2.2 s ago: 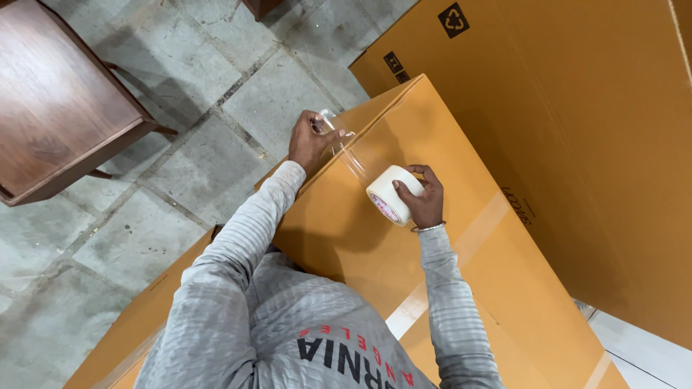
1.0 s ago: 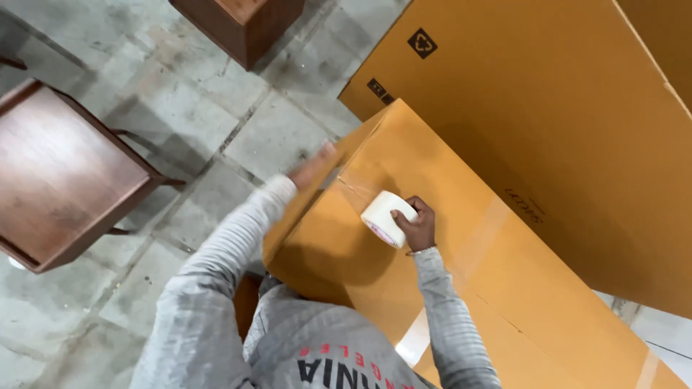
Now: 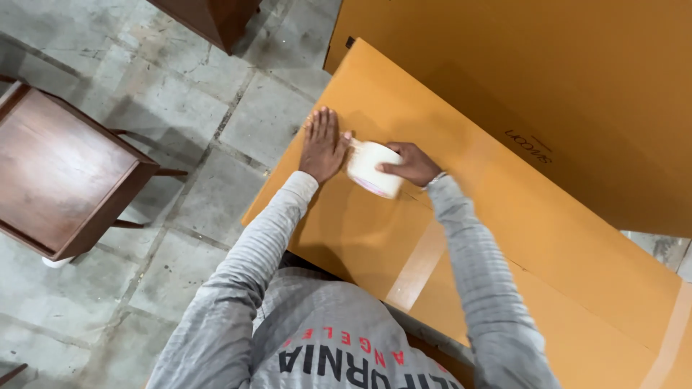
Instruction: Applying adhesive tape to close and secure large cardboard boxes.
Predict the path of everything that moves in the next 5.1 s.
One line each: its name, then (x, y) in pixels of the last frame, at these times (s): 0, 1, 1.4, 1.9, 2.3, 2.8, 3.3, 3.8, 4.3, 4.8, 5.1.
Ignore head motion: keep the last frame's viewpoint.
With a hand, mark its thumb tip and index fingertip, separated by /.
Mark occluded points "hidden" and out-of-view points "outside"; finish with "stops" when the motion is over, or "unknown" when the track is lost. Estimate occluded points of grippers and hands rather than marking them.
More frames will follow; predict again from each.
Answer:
roll of clear packing tape: (375, 169) (537, 269) (536, 269) (532, 268) (537, 274) (620, 318) (657, 342) (653, 343) (647, 335) (671, 350) outside
left hand: (347, 131)/(328, 109) (493, 273)/(470, 223) (338, 123)/(309, 102) (313, 106)/(292, 110) (451, 212)/(429, 189) (474, 213)/(447, 194) (527, 265)/(513, 238) (545, 286)/(540, 262) (500, 235)/(478, 219) (574, 279)/(556, 260) (566, 278)/(550, 260)
right hand: (382, 166)/(379, 161) (523, 264)/(530, 255) (525, 264)/(530, 256) (520, 265)/(527, 255) (530, 271)/(529, 259) (625, 326)/(614, 300) (649, 348)/(644, 327) (644, 345)/(639, 326) (638, 341)/(637, 322) (683, 356)/(666, 338) outside

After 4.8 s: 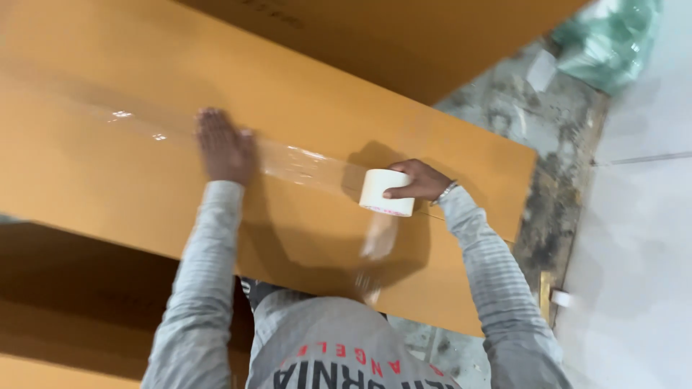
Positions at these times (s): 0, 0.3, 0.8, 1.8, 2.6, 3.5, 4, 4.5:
roll of clear packing tape: (387, 192) (506, 236) (526, 247) (505, 233) (533, 245) (443, 271) (545, 276) (525, 284)
left hand: (245, 128)/(214, 107) (242, 130)/(209, 109) (251, 126)/(215, 105) (518, 227)/(506, 205) (509, 232)/(505, 231) (526, 283)/(526, 277) (543, 224)/(538, 222) (536, 140)/(525, 138)
right hand: (390, 194)/(390, 182) (498, 242)/(493, 219) (526, 220)/(527, 238) (513, 210)/(502, 219) (517, 246)/(512, 244) (452, 253)/(446, 247) (546, 283)/(568, 258) (521, 290)/(531, 276)

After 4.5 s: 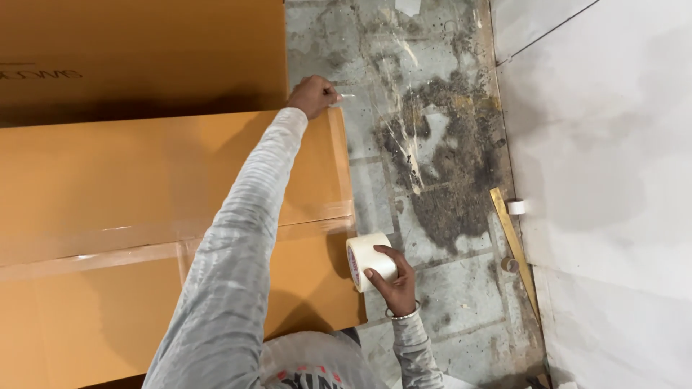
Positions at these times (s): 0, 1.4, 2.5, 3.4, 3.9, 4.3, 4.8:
roll of clear packing tape: (371, 261) (364, 339) (355, 336) (339, 348) (350, 371) (342, 321) (349, 317)
left hand: (341, 98)/(333, 99) (345, 116)/(342, 109) (355, 310)/(362, 303) (361, 334)/(364, 329) (368, 335)/(377, 328) (358, 316)/(363, 312) (359, 321)/(363, 308)
right hand: (367, 271)/(376, 249) (363, 341)/(359, 338) (357, 336)/(356, 327) (353, 329)/(353, 322) (361, 366)/(364, 353) (350, 323)/(359, 309) (370, 327)/(368, 313)

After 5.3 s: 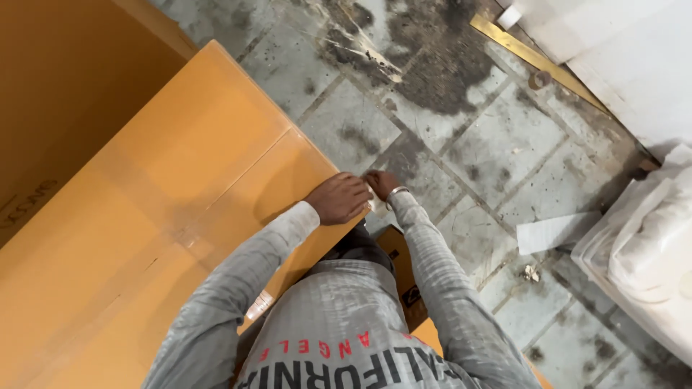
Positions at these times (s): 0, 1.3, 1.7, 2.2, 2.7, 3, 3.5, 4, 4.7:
roll of clear packing tape: (371, 197) (423, 213) (428, 150) (256, 150) (240, 175) (126, 297) (123, 290) outside outside
left hand: (364, 204)/(369, 190) (235, 60)/(231, 58) (293, 108)/(263, 80) (125, 267)/(94, 296) (141, 295)/(107, 291) (116, 321)/(89, 308) outside outside outside
right hand: (368, 179)/(367, 176) (441, 200)/(439, 195) (440, 131)/(436, 127) (256, 162)/(249, 156) (222, 186)/(220, 183) (120, 310)/(120, 304) (117, 300)/(120, 293) outside outside

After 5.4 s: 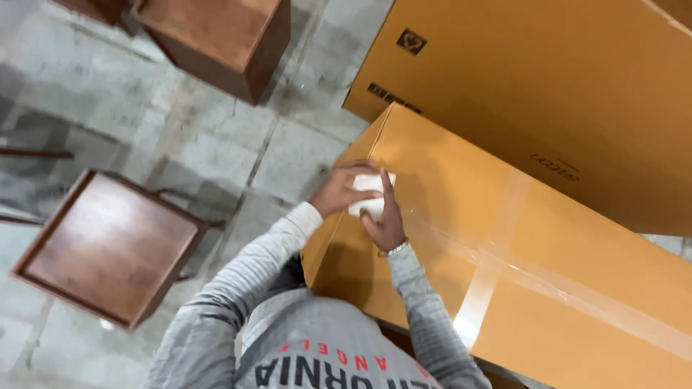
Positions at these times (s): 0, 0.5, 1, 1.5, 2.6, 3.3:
roll of clear packing tape: (370, 194) (345, 218) (342, 203) (346, 226) (294, 296) (298, 298)
left hand: (375, 193)/(374, 177) (399, 95)/(389, 90) (399, 99)/(382, 97) (379, 106)/(387, 115) (377, 108)/(382, 108) (370, 198)/(379, 179)
right hand: (364, 208)/(386, 168) (343, 220)/(355, 209) (339, 204)/(355, 195) (342, 229)/(368, 216) (296, 297)/(295, 293) (303, 287)/(303, 283)

